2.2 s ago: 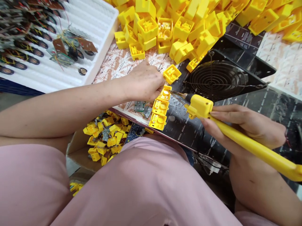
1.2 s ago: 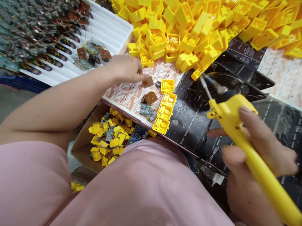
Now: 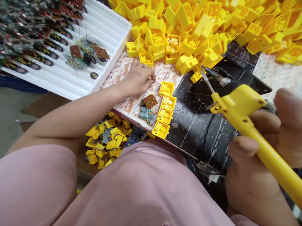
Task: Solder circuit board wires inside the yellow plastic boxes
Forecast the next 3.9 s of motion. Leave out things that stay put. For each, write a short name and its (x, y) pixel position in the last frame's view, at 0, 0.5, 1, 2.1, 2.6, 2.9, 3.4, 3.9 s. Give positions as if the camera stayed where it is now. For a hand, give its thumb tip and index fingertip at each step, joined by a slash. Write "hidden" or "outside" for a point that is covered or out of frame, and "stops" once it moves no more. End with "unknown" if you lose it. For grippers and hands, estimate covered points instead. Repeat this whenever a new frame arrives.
yellow soldering iron: hidden (225, 119) hidden (218, 118) (217, 115) (217, 113) (231, 116) (229, 115)
left hand: (154, 80)/(155, 83) (158, 87)/(158, 88) stops

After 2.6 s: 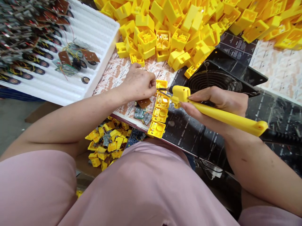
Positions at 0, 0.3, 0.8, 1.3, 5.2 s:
yellow soldering iron: (209, 111) (209, 110) (223, 111) (221, 110) outside
wired green and brown circuit boards: (142, 111) (142, 111) (142, 111) (142, 111) (103, 151)
left hand: (152, 87)/(152, 88) (152, 87)/(152, 89) (152, 87)/(151, 88) (151, 87)/(152, 88) (106, 162)/(111, 148)
right hand: (181, 104)/(188, 105) (182, 103)/(189, 104) (188, 101)/(194, 104) (189, 102)/(196, 80) outside

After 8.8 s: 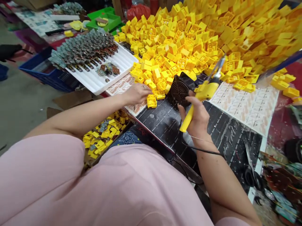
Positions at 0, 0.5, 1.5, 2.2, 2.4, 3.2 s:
yellow soldering iron: (200, 97) (173, 114) (164, 112) (158, 114) (164, 112) (162, 116)
yellow plastic box: (152, 104) (152, 113) (149, 117) (146, 119) stops
yellow plastic box: (151, 98) (149, 106) (152, 108) stops
yellow plastic box: hidden (159, 95) (159, 96) (155, 103) stops
yellow plastic box: (141, 100) (140, 105) (139, 106) (139, 106) (139, 106) (158, 96)
left hand: (147, 92)/(152, 90) (142, 110)/(148, 102) (154, 96)/(157, 98) (150, 97)/(157, 99) (136, 107)/(145, 103) (154, 94)/(155, 95)
right hand: (179, 105)/(183, 98) (159, 122)/(161, 114) (146, 122)/(151, 112) (143, 124)/(148, 115) (145, 125)/(152, 113) (146, 126)/(151, 115)

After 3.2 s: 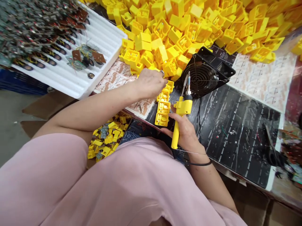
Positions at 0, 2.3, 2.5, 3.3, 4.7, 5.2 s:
yellow soldering iron: (182, 113) (223, 134) (231, 134) (200, 151) hidden hidden
yellow plastic box: (161, 119) (155, 116) stops
wired green and brown circuit boards: hidden (129, 39) (148, 103) (148, 102) (143, 111) (145, 109)
left hand: (162, 84)/(161, 84) (136, 63)/(140, 65) (146, 111)/(147, 113) (150, 113)/(147, 115) (134, 112)/(135, 108) (143, 109)/(146, 111)
right hand: (161, 128)/(167, 114) (228, 138)/(239, 110) (256, 134)/(230, 118) (178, 140)/(182, 141) unknown

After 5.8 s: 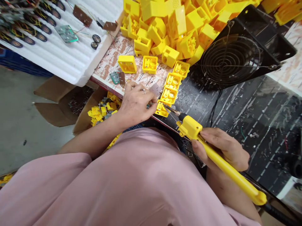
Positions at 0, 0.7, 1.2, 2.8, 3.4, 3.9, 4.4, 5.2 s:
yellow soldering iron: (210, 152) (218, 148) (224, 145) (255, 146) (224, 146) (219, 138) (216, 130) (225, 142)
wired green and brown circuit boards: (154, 99) (154, 102) (148, 106) (149, 109) hidden hidden (151, 101) (149, 106)
left hand: (154, 99)/(153, 104) (154, 102)/(154, 104) (155, 90)/(157, 88) (159, 94)/(159, 97) (163, 97)/(160, 99) (163, 97)/(160, 98) (162, 79)/(160, 79) (161, 89)/(161, 91)

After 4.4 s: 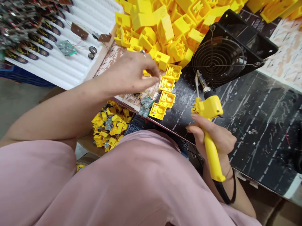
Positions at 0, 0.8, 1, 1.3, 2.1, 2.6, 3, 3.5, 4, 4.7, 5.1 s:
yellow soldering iron: (208, 129) (217, 139) (219, 142) (200, 135) (203, 136) (200, 135) (190, 110) (181, 87) (178, 79) (177, 79) (180, 79)
wired green and brown circuit boards: (147, 104) (145, 108) (145, 109) (144, 110) (144, 110) (144, 110) (145, 110) (145, 105) stops
wired green and brown circuit boards: (115, 84) (115, 84) (115, 84) (115, 84) (115, 84) (115, 84) (115, 84) (115, 84) (123, 88) (125, 94) hidden
left hand: (155, 82)/(154, 82) (155, 92)/(156, 94) (154, 91)/(154, 93) (155, 92)/(154, 94) (156, 92)/(155, 94) (156, 92)/(156, 95) (156, 92)/(156, 95) (128, 52)/(133, 54) (133, 85)/(130, 88) (133, 84)/(129, 84) (129, 82)/(131, 87)

